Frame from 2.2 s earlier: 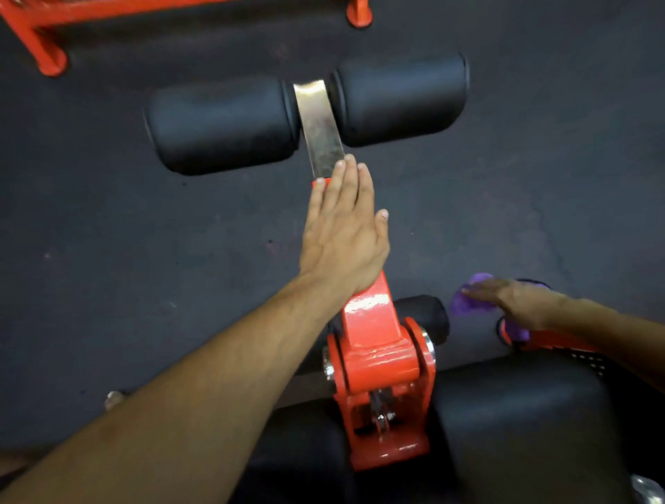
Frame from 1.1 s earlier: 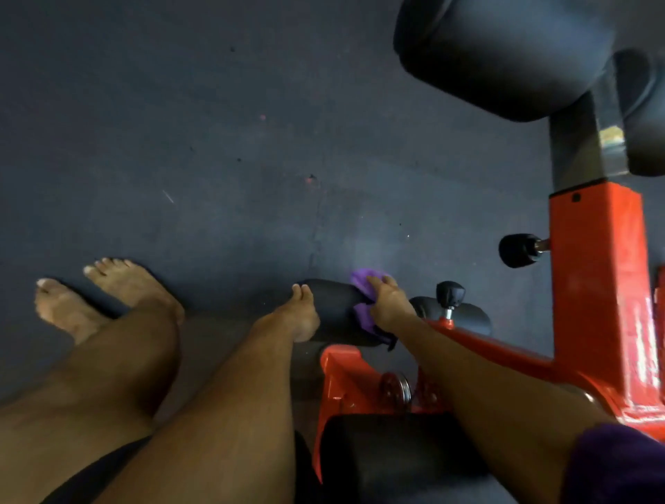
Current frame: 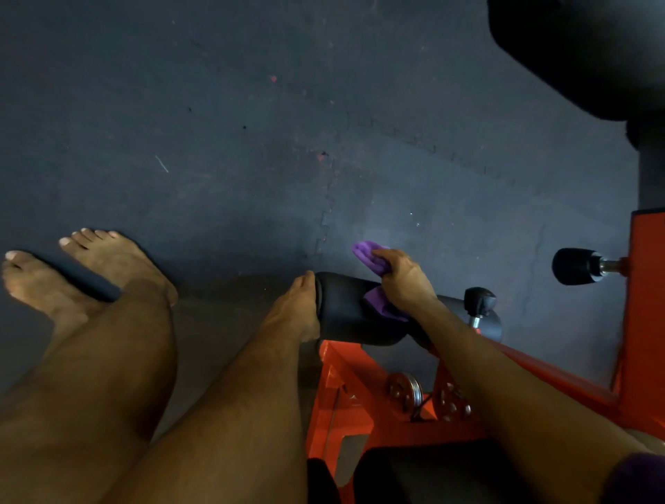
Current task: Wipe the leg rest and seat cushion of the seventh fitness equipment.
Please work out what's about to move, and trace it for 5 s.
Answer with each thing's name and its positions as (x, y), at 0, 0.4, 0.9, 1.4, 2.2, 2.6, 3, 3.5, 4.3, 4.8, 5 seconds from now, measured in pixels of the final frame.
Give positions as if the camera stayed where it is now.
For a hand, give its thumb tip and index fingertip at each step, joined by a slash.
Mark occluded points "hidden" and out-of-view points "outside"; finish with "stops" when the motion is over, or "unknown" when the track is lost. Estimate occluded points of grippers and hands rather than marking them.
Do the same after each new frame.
purple cloth: (378, 276) (384, 295) (386, 294) (394, 293) (374, 297) (394, 298) (353, 284) (385, 313) hidden hidden hidden
left hand: (315, 332)/(307, 269) (339, 298)/(307, 265) (340, 299)/(309, 263) (338, 332)/(329, 264) (328, 318)/(344, 273) (329, 324)/(332, 270) (331, 328)/(343, 290) (319, 316)/(339, 296) unknown
right hand: (386, 281)/(372, 254) (394, 300)/(377, 275) (388, 296)/(371, 270) (390, 301)/(373, 268) (381, 297)/(362, 274) (390, 283)/(381, 279) (327, 270)/(327, 284) (386, 310)/(375, 288) unknown

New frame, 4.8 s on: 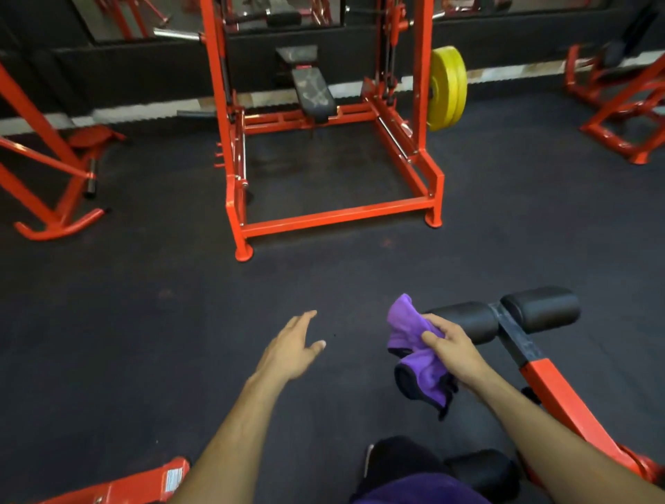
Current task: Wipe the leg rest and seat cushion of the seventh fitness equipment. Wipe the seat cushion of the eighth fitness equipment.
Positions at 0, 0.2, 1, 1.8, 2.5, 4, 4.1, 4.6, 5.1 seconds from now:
purple cloth: (418, 353) (436, 322) (396, 208) (451, 151) (544, 109) (548, 46) (542, 45) (517, 25) (479, 14)
left hand: (321, 342)/(314, 310) (341, 300)/(335, 272) (313, 216)/(310, 203) (403, 142)/(404, 134) (479, 108)/(483, 103) (507, 50)/(503, 47) (504, 46)/(500, 44) (486, 32)/(480, 30) (453, 28)/(446, 27)
right hand: (424, 340)/(409, 332) (446, 309)/(433, 304) (398, 198)/(396, 196) (454, 147)/(455, 144) (556, 107)/(554, 102) (555, 44)/(553, 42) (547, 41)/(546, 39) (520, 24)/(520, 22) (480, 13)/(479, 9)

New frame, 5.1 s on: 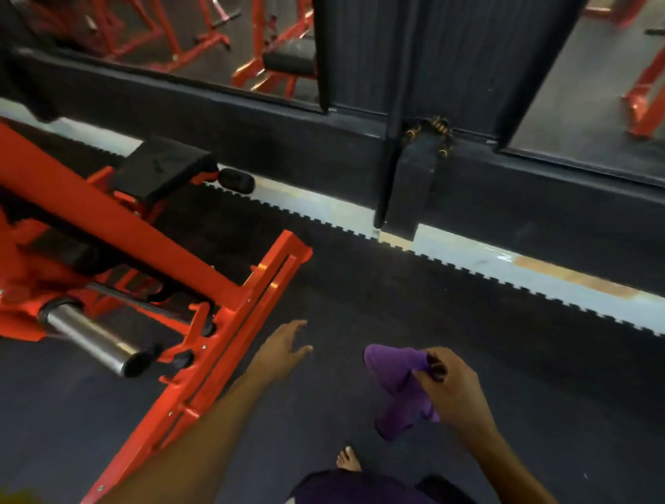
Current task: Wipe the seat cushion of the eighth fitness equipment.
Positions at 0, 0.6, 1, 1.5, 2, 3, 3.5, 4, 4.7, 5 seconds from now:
purple cloth: (401, 385) (344, 209) (300, 157) (292, 110) (254, 95) (200, 149) (210, 153) (200, 148) (172, 144) (172, 143)
left hand: (310, 348)/(305, 321) (289, 228)/(273, 221) (265, 208)/(247, 208) (250, 156)/(235, 153) (222, 127)/(205, 125) (177, 149)/(165, 148) stops
right hand: (416, 375)/(417, 363) (351, 205)/(347, 195) (306, 149)/(303, 143) (294, 106)/(292, 102) (246, 85)/(247, 87) (199, 148)/(196, 150) (203, 152)/(204, 155) (195, 146)/(197, 149) (165, 140)/(165, 142) (167, 139)/(167, 143)

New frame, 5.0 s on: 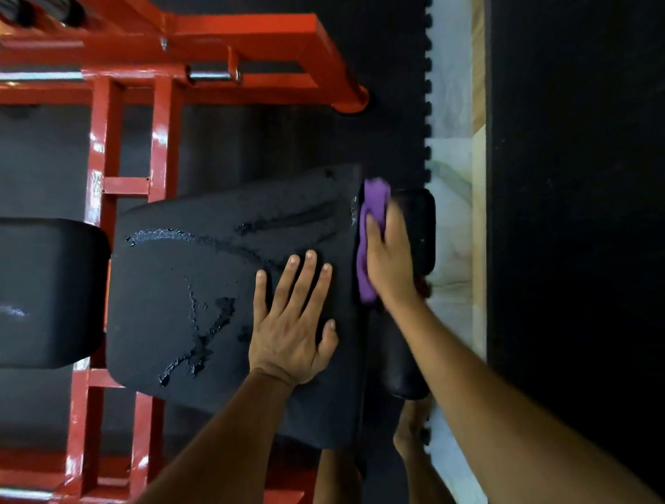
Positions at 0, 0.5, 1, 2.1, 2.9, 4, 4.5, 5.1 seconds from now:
purple cloth: (371, 237) (376, 247) (375, 150) (286, 185) (206, 189) (332, 186) (139, 240) (137, 244)
left hand: (328, 316)/(320, 265) (329, 319)/(322, 266) (254, 254)/(228, 229) (243, 252)/(206, 227) (247, 256)/(203, 226) (185, 285)/(164, 254) (39, 305)/(11, 280) (41, 309)/(7, 282)
right hand: (369, 221)/(371, 208) (369, 213)/(373, 200) (345, 128)/(344, 108) (252, 176)/(247, 168) (173, 194)/(167, 185) (314, 185)/(284, 168) (116, 248)/(97, 231) (116, 259)/(107, 243)

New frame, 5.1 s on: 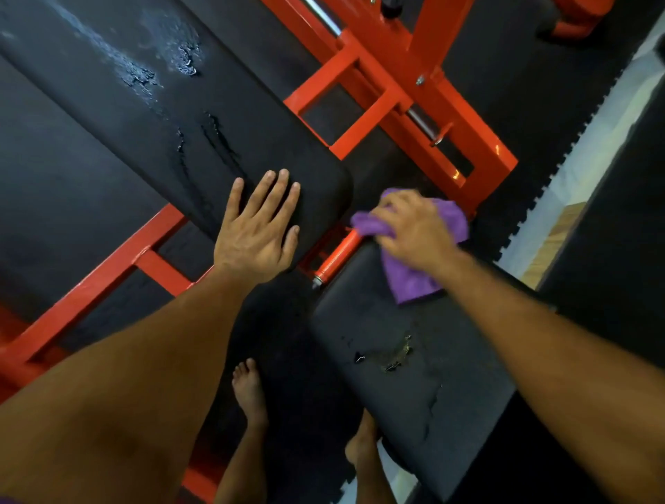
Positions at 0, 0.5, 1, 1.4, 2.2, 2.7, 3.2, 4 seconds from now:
purple cloth: (409, 245) (369, 307) (353, 474) (294, 320) (328, 382) (401, 476) (407, 455) (454, 448)
left hand: (290, 223)/(287, 183) (293, 225)/(293, 182) (375, 274)/(406, 241) (391, 355)/(431, 363) stops
right hand: (378, 238)/(375, 219) (325, 336)/(312, 315) (405, 471)/(398, 460) (337, 365)/(322, 348) (353, 411)/(343, 414) outside/(429, 503) (424, 486)/(434, 496) (439, 414)/(464, 393)

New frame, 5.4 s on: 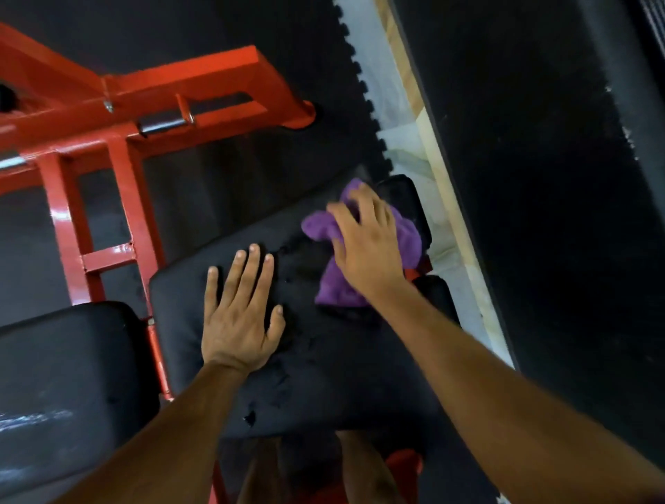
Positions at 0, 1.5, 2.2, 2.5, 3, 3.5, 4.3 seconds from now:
purple cloth: (359, 247) (301, 239) (293, 245) (291, 390) (246, 301) (203, 276) (194, 366)
left hand: (275, 306)/(262, 257) (221, 331)/(195, 295) (221, 329)/(197, 292) (112, 380)/(88, 343) (116, 387)/(94, 345) (113, 391)/(90, 346) (112, 394)/(89, 347)
right hand: (337, 238)/(335, 210) (275, 237)/(264, 202) (285, 244)/(264, 214) (271, 399)/(249, 369) (232, 301)/(216, 273) (175, 269)/(166, 241) (174, 381)/(156, 358)

